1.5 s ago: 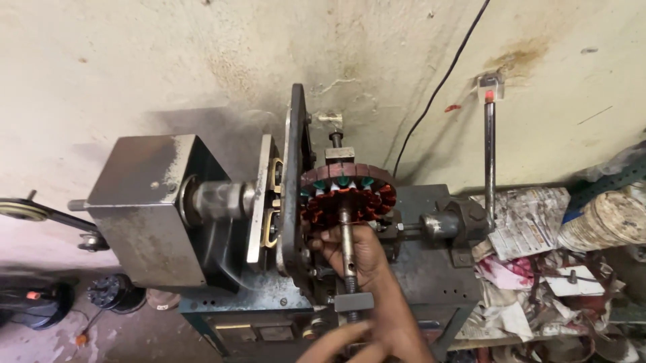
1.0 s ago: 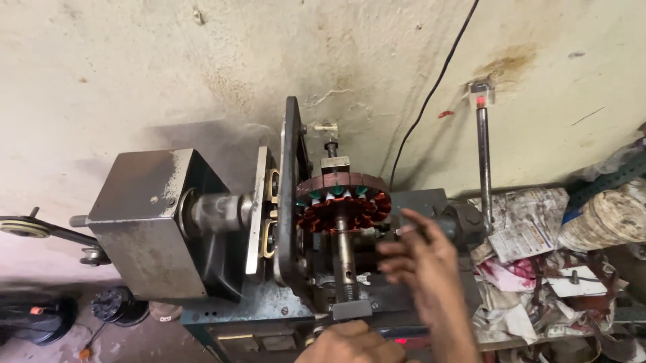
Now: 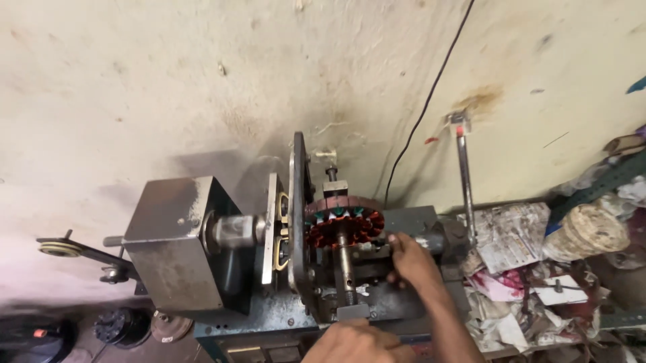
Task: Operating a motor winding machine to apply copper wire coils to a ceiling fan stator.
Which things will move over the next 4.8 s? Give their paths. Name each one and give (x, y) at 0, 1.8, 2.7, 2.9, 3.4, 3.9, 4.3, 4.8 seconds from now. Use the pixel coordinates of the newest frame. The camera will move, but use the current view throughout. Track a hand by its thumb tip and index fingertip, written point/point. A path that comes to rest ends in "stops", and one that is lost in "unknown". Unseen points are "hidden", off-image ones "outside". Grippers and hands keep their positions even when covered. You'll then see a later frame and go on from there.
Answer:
ceiling fan stator with copper coils: (343, 223) (343, 223) (343, 223) (343, 223) (343, 223) (343, 223) (343, 223) (332, 214)
left hand: (400, 361)/(397, 362) outside (383, 341)/(391, 322) (381, 341)/(388, 323) (338, 325)/(337, 303) outside/(387, 338) outside (386, 352)/(373, 356)
right hand: (392, 237)/(390, 241) outside/(327, 353) outside/(299, 346) outside/(302, 345) outside/(286, 333) outside/(301, 358) (397, 234)/(391, 215) (359, 204)/(365, 183)

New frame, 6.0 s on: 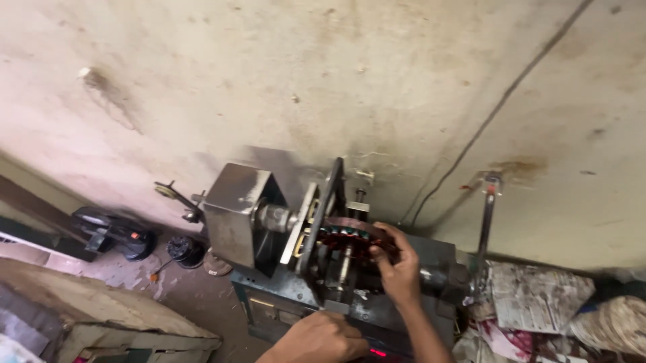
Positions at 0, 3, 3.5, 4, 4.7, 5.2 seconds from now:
right hand: (372, 247)/(377, 226) (293, 331)/(300, 331) (291, 331)/(301, 332) (363, 308)/(366, 293) (373, 298)/(373, 288) (378, 311)/(371, 307)

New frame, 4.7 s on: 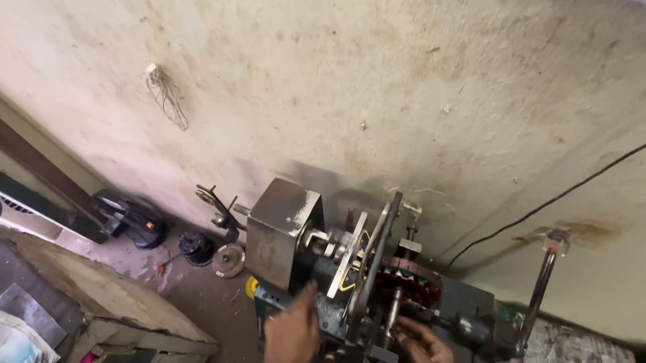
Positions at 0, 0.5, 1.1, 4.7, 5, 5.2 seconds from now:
ceiling fan stator with copper coils: (407, 282) (407, 282) (407, 282) (431, 282) stops
left hand: (307, 311)/(309, 284) (295, 309)/(301, 281) (304, 282)/(318, 251) (459, 285)/(462, 284) (471, 309)/(481, 301) (492, 304)/(496, 288)
right hand: (408, 338)/(405, 326) (399, 348)/(391, 341) (416, 354)/(407, 339) unknown

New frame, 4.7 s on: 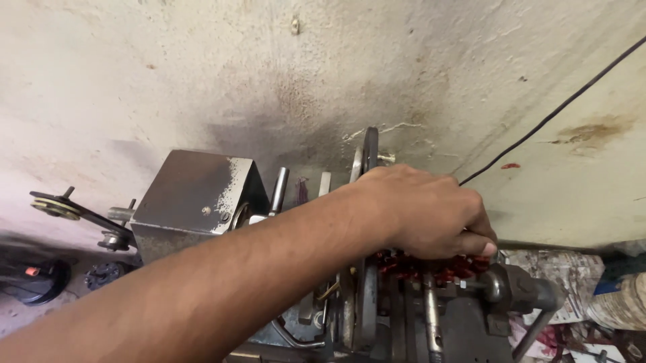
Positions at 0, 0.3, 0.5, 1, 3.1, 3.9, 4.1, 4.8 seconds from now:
left hand: (493, 259)/(487, 251) (495, 282)/(499, 264) (527, 270)/(518, 242) (395, 216)/(430, 218) (410, 258)/(423, 241) (383, 226)/(414, 233) (389, 230)/(417, 225) (407, 271)/(422, 226)

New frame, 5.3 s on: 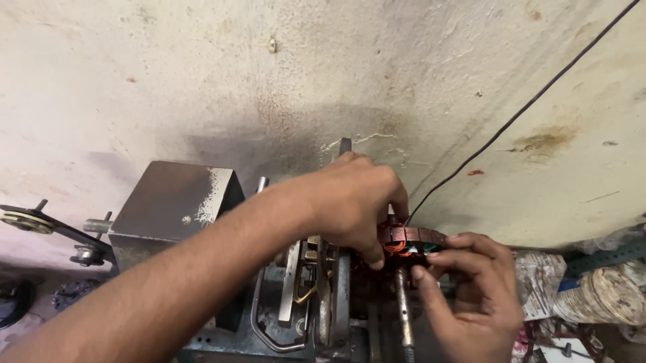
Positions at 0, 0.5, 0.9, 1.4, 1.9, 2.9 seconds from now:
left hand: (373, 264)/(398, 212) (390, 238)/(404, 214) (374, 246)/(393, 218) (367, 224)/(385, 219) (357, 197)/(380, 176) (357, 198)/(381, 179)
right hand: (418, 273)/(431, 260) (466, 238)/(430, 229) (461, 232)/(420, 220) (389, 258)/(393, 236) (392, 243)/(388, 215) (385, 256)/(385, 219)

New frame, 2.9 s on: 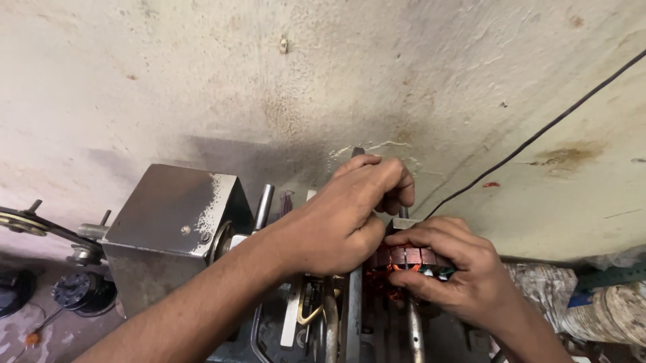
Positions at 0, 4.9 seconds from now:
left hand: (371, 219)/(399, 200) (188, 249)/(182, 240)

